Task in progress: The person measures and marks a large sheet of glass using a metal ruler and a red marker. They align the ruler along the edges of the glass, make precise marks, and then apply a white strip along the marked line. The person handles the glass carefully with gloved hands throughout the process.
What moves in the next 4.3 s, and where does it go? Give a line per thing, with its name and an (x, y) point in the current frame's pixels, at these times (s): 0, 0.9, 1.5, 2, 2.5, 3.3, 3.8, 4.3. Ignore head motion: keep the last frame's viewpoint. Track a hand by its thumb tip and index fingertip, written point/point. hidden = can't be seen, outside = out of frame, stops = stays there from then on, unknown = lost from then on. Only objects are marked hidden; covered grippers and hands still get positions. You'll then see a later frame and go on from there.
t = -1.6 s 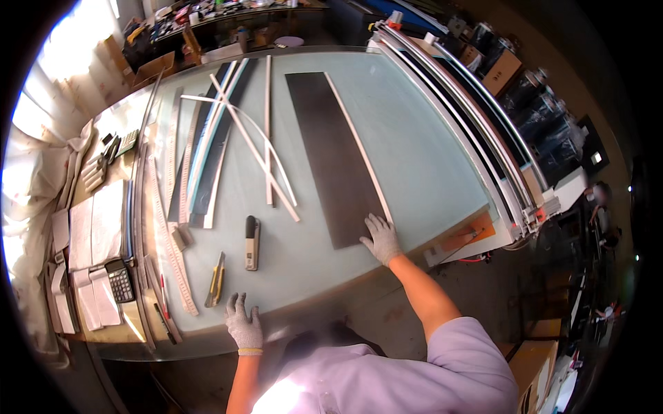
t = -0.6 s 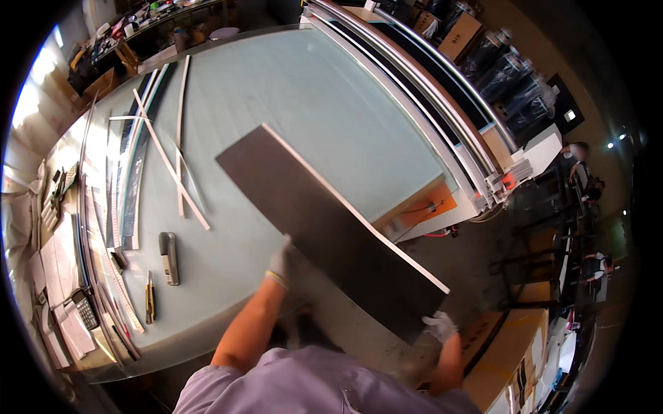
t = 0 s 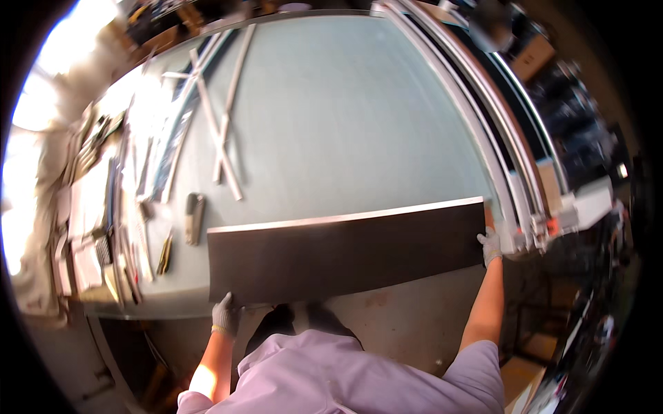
dark sheet with white edge strip: (347, 252) (314, 229) (319, 240) stops
long dark steel ruler: (119, 186) (119, 186) (119, 186) (103, 203) (102, 212) (77, 226) (83, 236) (83, 248)
yellow and black utility knife: (165, 255) (165, 255) (165, 255) (162, 239) (160, 235) stops
left hand: (232, 293)/(234, 290) (169, 316)/(162, 313) (144, 274)/(131, 259) (142, 295)/(138, 291) (154, 325)/(156, 328) (114, 312)/(121, 311) (107, 334)/(109, 331) (124, 345)/(120, 342)
right hand: (479, 237)/(482, 225) (223, 259)/(216, 240) (200, 210)/(206, 191) (179, 247)/(180, 228) (174, 243)/(177, 225) (158, 264)/(162, 241) (100, 218)/(98, 223) (87, 256)/(87, 256)

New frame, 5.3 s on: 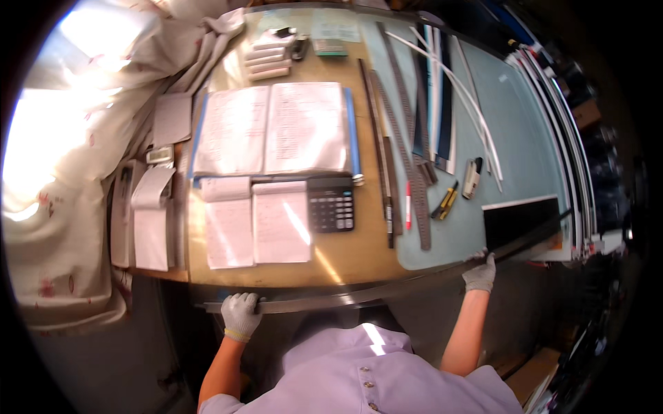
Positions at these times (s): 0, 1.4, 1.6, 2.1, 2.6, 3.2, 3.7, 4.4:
dark sheet with white edge strip: (523, 226) (523, 226) (523, 226) (508, 243) (504, 241) (499, 245) (491, 258) (491, 258)
long dark steel ruler: (420, 280) (485, 220) (488, 233) (490, 238) (491, 235) (494, 229) stops
left hand: (260, 300)/(254, 303) (388, 269)/(374, 264) (404, 275)/(398, 268) (426, 272)/(420, 255) (436, 263)/(429, 255) (433, 261)/(430, 251) (431, 261)/(425, 251) (428, 257)/(424, 248)
right hand: (492, 251)/(484, 249) (503, 244)/(510, 235) (504, 254)/(510, 245) (508, 253)/(515, 244) (509, 251)/(515, 242) (505, 252)/(513, 243) (510, 224)/(512, 216) (510, 216)/(511, 212)

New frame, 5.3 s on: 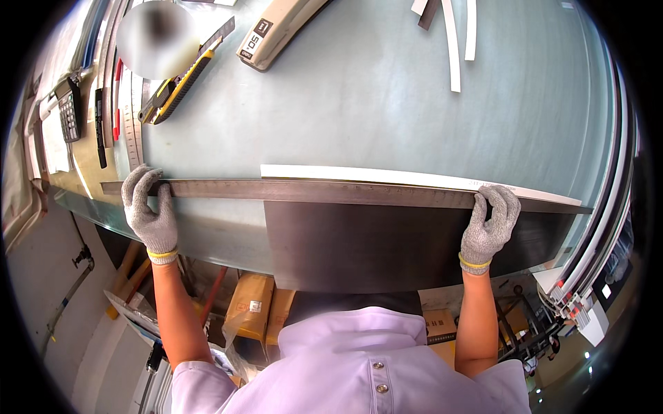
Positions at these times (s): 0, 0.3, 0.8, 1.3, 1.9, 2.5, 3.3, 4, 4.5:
long dark steel ruler: (363, 193) (365, 191) (367, 192) (369, 193) (415, 181) (553, 210) (567, 209) (568, 209) (501, 200)
left hand: (160, 183)/(156, 173) (157, 180)/(153, 171) (157, 180)/(151, 172) (157, 179)/(151, 172) (128, 178)/(123, 172) (544, 226)/(561, 205) (543, 219)/(554, 198) (542, 217)/(554, 197) (549, 229)/(565, 207)
right hand: (478, 194)/(483, 190) (478, 193)/(484, 190) (476, 194)/(483, 191) (475, 194)/(483, 191) (467, 208)/(484, 215) (579, 213)/(583, 209) (574, 211)/(575, 207) stops

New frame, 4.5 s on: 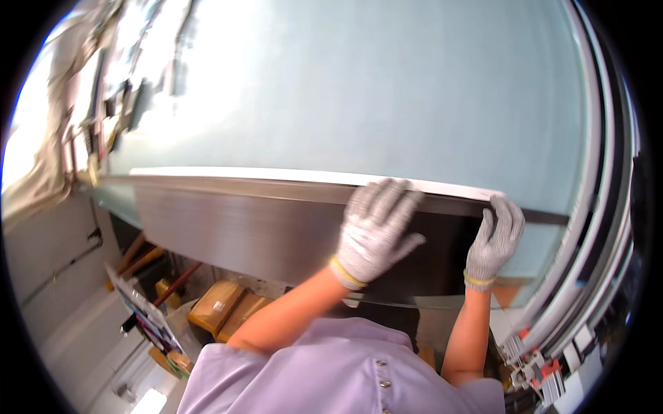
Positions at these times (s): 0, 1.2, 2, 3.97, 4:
long dark steel ruler: (264, 188) (200, 189) (201, 190) (312, 199) (315, 199)
left hand: (407, 238)/(414, 196) (172, 183)/(169, 176) (171, 183)/(169, 176) (149, 181)/(150, 180) (149, 181)/(150, 180)
right hand: (484, 210)/(490, 199) (405, 201)/(406, 192) (406, 201)/(406, 192) (355, 202)/(355, 187) (354, 202)/(354, 187)

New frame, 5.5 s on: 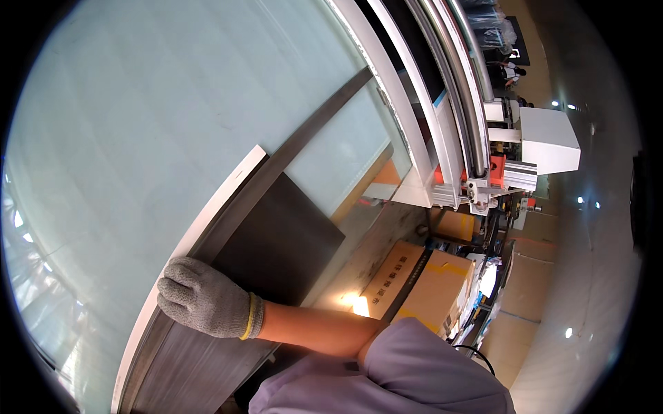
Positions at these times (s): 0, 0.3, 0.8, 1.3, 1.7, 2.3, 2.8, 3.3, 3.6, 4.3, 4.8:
long dark steel ruler: (166, 319) (164, 325) (163, 332) (163, 338) (149, 352) (163, 344) (176, 330) (151, 312) (131, 299) (132, 307) (132, 307)
left hand: outside/(114, 413) outside outside outside outside outside outside (120, 410)/outside (119, 408)/outside unknown
right hand: (177, 308)/(165, 295) (184, 302)/(170, 286) (184, 303)/(170, 285) (184, 308)/(168, 286) (181, 312)/(165, 290) (187, 310)/(168, 289) (191, 302)/(174, 283) (199, 243)/(209, 252) (195, 237)/(222, 247) unknown

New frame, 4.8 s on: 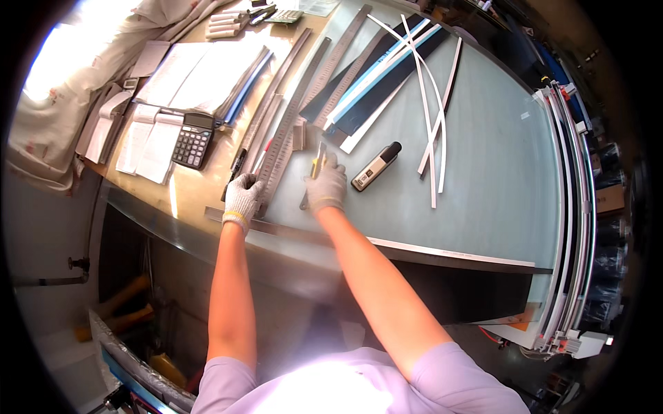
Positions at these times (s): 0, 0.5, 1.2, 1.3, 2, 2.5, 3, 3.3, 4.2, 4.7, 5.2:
long dark steel ruler: (399, 254) (399, 254) (443, 249) (448, 251) (491, 239) (501, 238) (521, 247) stops
shorter steel ruler with red numbers: (290, 116) (452, 227) (528, 322) (533, 325) (528, 321) (524, 314) (524, 313) (524, 314) (525, 312) (529, 312) (533, 311)
left hand: (263, 183)/(259, 179) (325, 273)/(329, 267) (513, 274)/(512, 268) (525, 271)/(525, 263) (535, 250)/(533, 244) (536, 242)/(534, 237) (540, 243)/(540, 238) (485, 321)/(494, 310) (472, 326)/(480, 313) (478, 318)/(483, 305) (477, 316)/(481, 305)
right hand: (306, 180)/(333, 155) (445, 210)/(447, 192) (501, 345)/(508, 344) (504, 350)/(510, 349) (498, 355)/(506, 346) (500, 350)/(507, 341) (503, 348)/(510, 339) (504, 351)/(510, 343) (504, 347)/(512, 338) stops

